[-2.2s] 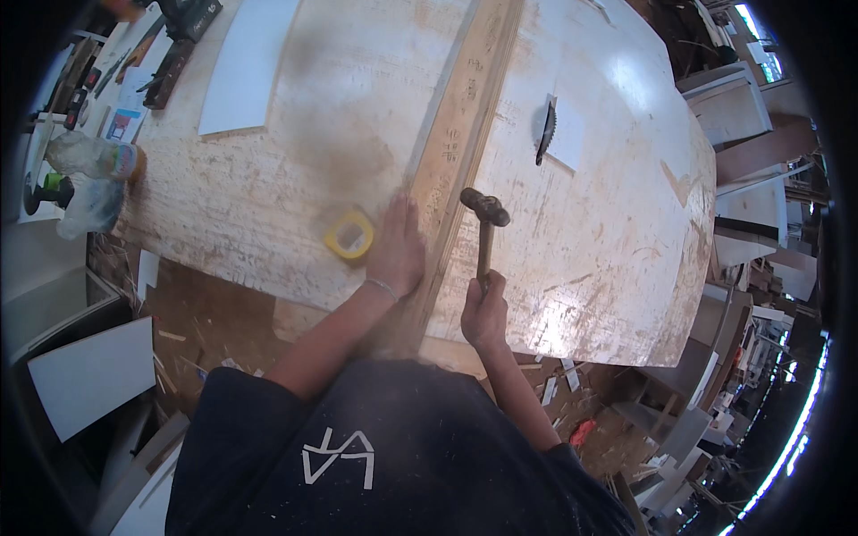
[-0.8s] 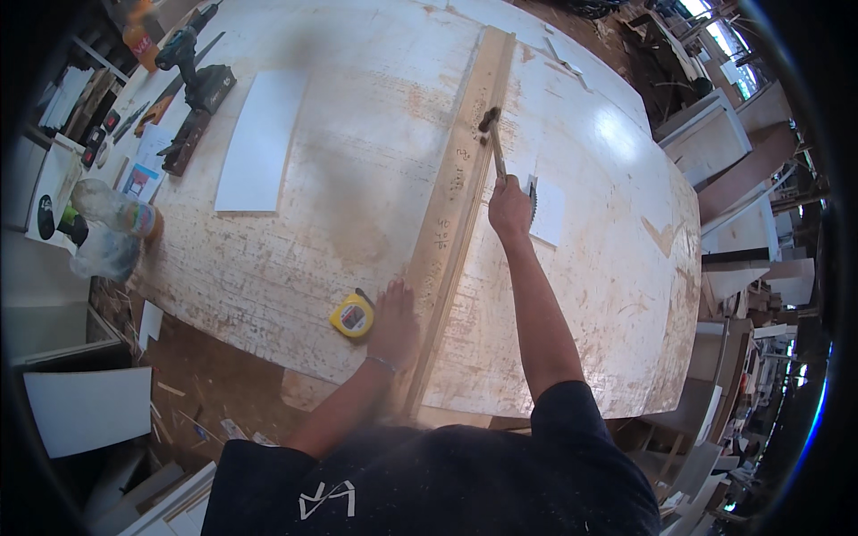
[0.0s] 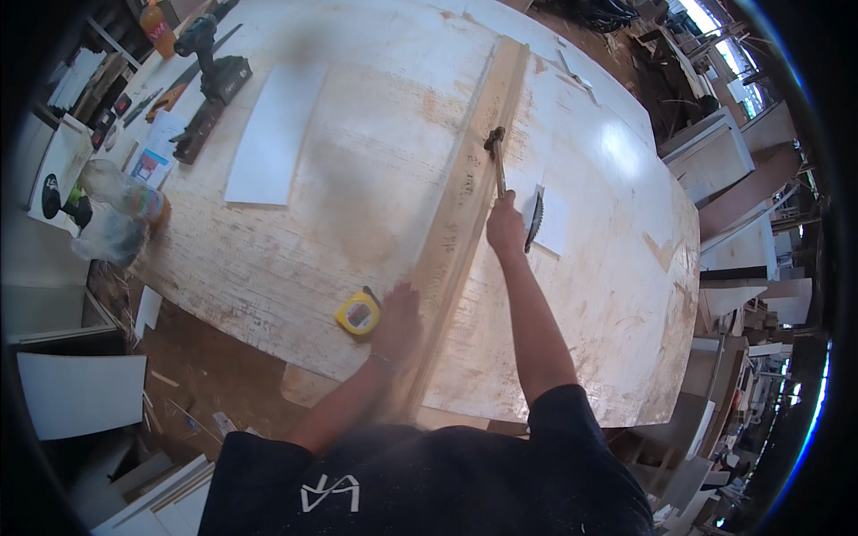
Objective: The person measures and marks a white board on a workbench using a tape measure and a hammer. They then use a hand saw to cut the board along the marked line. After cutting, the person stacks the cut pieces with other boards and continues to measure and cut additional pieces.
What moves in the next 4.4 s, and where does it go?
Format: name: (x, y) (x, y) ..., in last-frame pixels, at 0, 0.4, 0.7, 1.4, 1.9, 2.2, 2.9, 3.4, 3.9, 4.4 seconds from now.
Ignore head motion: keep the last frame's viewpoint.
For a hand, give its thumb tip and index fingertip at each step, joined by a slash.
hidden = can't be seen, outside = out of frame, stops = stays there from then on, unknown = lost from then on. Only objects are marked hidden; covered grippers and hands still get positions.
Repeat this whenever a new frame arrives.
wooden-handled hammer: (499, 169) (421, 179) stops
white rectangular board: (273, 135) (273, 135) (293, 140) (413, 264) (481, 363) (482, 365) (475, 362) (470, 342) (465, 323) (477, 291)
left hand: (419, 320)/(413, 291) (273, 198)/(255, 188) (272, 202)/(255, 194) (463, 369)/(432, 340) (427, 433)/(420, 407) (461, 436)/(456, 406) (465, 436)/(462, 409) unknown
right hand: (501, 206)/(509, 202) (389, 222)/(399, 226) (326, 214)/(336, 207) (435, 313)/(416, 316) (486, 400)/(500, 377) (573, 416)/(567, 413) (599, 413)/(595, 397) (593, 405)/(589, 399) (472, 378)/(485, 350) (485, 343)/(496, 316)

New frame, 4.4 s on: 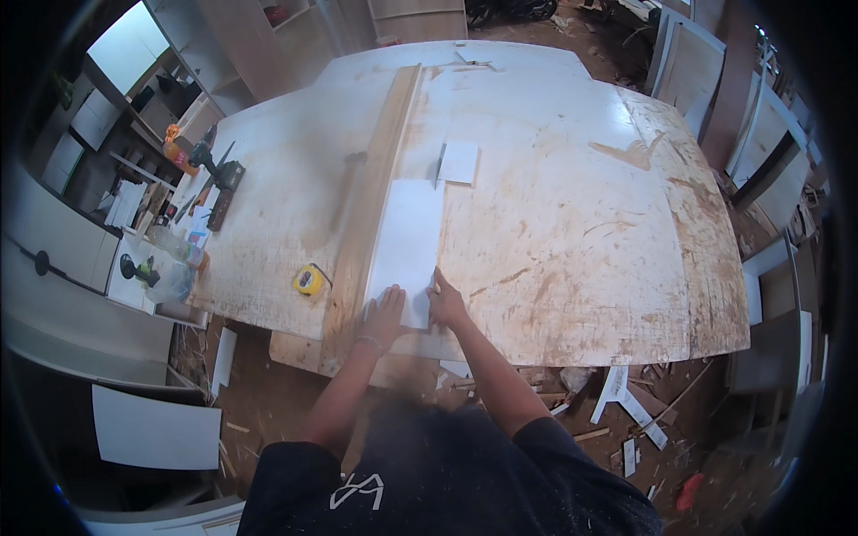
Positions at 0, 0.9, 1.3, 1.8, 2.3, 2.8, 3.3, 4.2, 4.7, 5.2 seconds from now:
white rectangular board: (408, 249) (411, 215) (418, 204) (421, 215) (424, 195) (421, 190) (422, 177) (425, 156) (431, 138) (427, 100)
left hand: (410, 331)/(400, 291) (413, 289)/(403, 252) (418, 272)/(412, 246) (412, 194)/(412, 174) (419, 174)/(420, 156) (422, 166)/(426, 149) (424, 159)/(428, 144) (421, 132)/(430, 121) (425, 117)/(431, 106) (366, 106)/(367, 90)
right hand: (430, 292)/(439, 268) (424, 291)/(439, 268) (431, 271)/(453, 255) (414, 291)/(414, 295) (408, 266)/(404, 267) (393, 252)/(400, 251) (392, 240)/(405, 240) (393, 206)/(409, 209) (398, 171)/(407, 171) (438, 132)/(439, 135)

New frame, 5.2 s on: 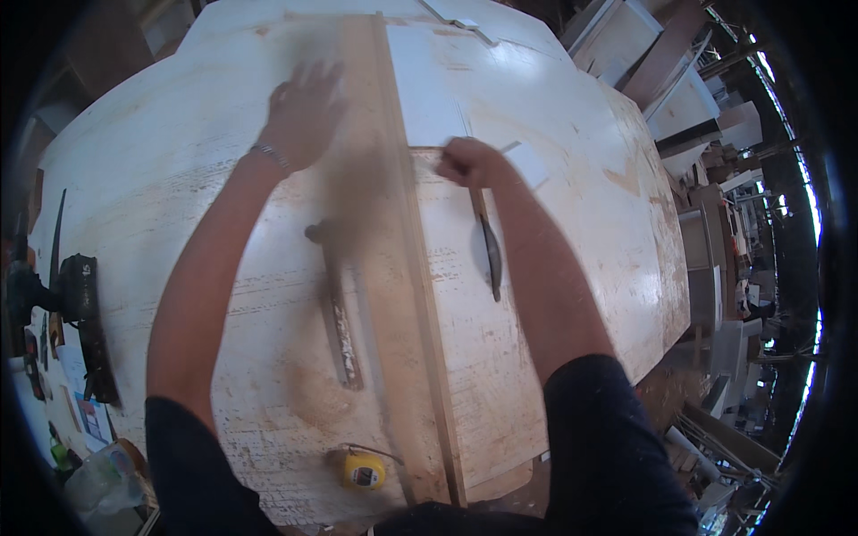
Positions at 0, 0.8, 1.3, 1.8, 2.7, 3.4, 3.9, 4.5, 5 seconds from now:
white rectangular board: (426, 88) (420, 71) (140, 320) outside outside outside outside outside outside
left hand: (337, 105)/(335, 65) (243, 182)/(234, 156) (143, 339)/(190, 323) outside outside outside outside outside outside
right hand: (449, 152)/(448, 156) (420, 75)/(448, 84) (399, 507)/(375, 472) (621, 352)/(611, 364) (623, 345)/(610, 339) outside outside outside outside

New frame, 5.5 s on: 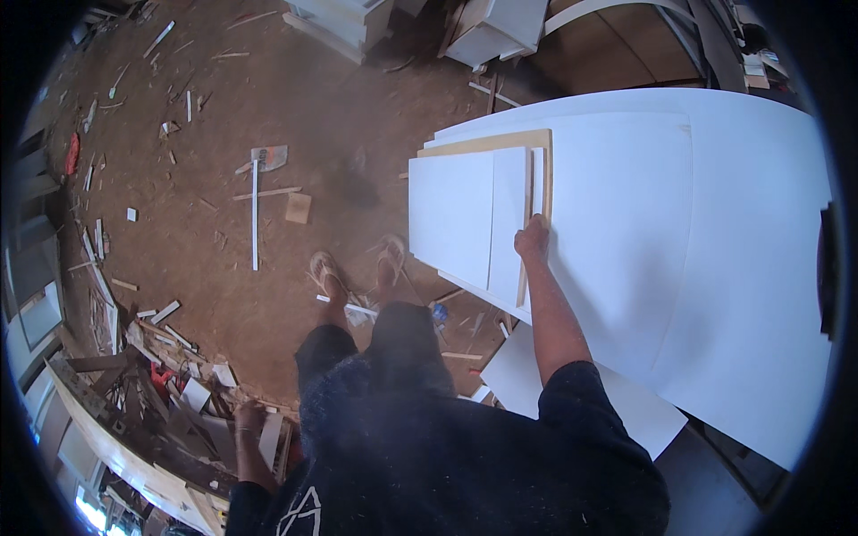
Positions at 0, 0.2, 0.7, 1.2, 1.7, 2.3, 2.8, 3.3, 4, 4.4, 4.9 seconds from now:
white rectangular board: (509, 225) (510, 230) (495, 239) (494, 242) (551, 244) (532, 233) (532, 231) (531, 235) (449, 272) stops
left hand: (264, 401)/(263, 399) (290, 380)/(297, 379) (295, 381)/(301, 381) (311, 358)/(317, 356) (348, 272)/(343, 264) (476, 143)/(474, 131) (482, 148)/(476, 140) (475, 143)/(470, 137) (398, 159)/(394, 150) (307, 190)/(303, 187) (332, 431)/(351, 426)
right hand: (526, 228)/(533, 221) (531, 231)/(536, 224) (527, 223)/(538, 219) (533, 225)/(539, 222) (515, 245)/(523, 241) (473, 291)/(474, 290) (470, 287)/(466, 287) (475, 284)/(473, 288) (380, 300)/(377, 303) (336, 330)/(320, 323) (345, 336)/(353, 332)

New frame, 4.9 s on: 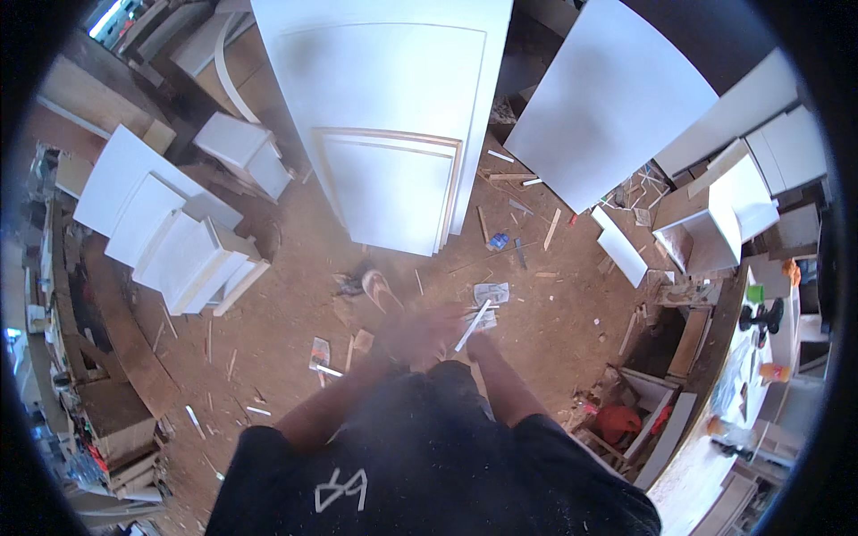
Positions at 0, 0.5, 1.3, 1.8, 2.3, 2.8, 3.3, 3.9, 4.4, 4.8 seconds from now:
left hand: (463, 353)/(474, 336) (379, 389)/(379, 378) (323, 430)/(321, 423) outside (330, 481)/(331, 470) (356, 497)/(356, 486) (336, 492)/(332, 483) (369, 524)/(370, 512) (389, 514)/(401, 497) (420, 473)/(431, 458)
right hand: (449, 328)/(453, 321) (456, 388)/(459, 383) outside (441, 449)/(444, 438) (447, 451)/(449, 442) (377, 495)/(380, 487) (481, 511)/(479, 492) (479, 529)/(477, 507) (496, 534)/(499, 508) (533, 498)/(537, 478)

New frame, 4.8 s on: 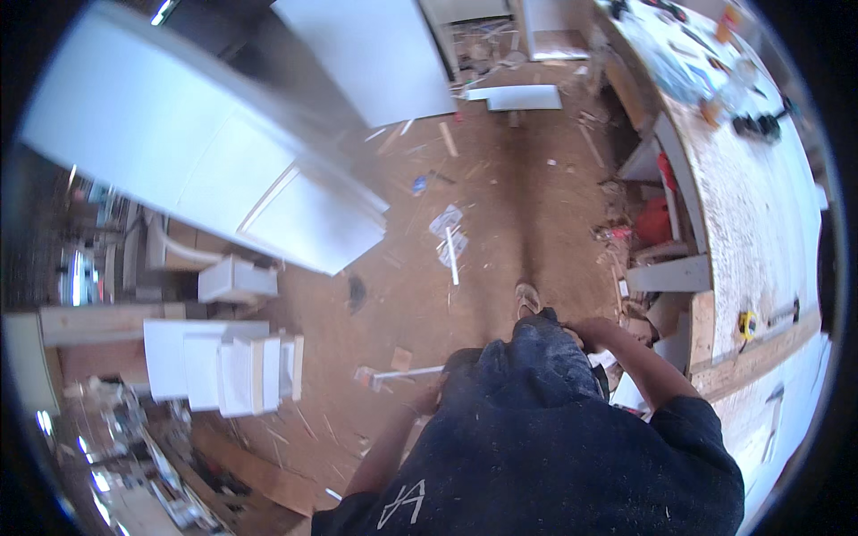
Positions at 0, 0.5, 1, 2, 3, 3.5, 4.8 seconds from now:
left hand: (443, 393)/(447, 374) (523, 30)/(554, 87) outside (567, 450)/(575, 448) outside outside outside
right hand: (577, 346)/(562, 323) (579, 300)/(580, 298) (581, 343)/(581, 348) (422, 379)/(424, 380) (381, 480)/(384, 475) outside outside

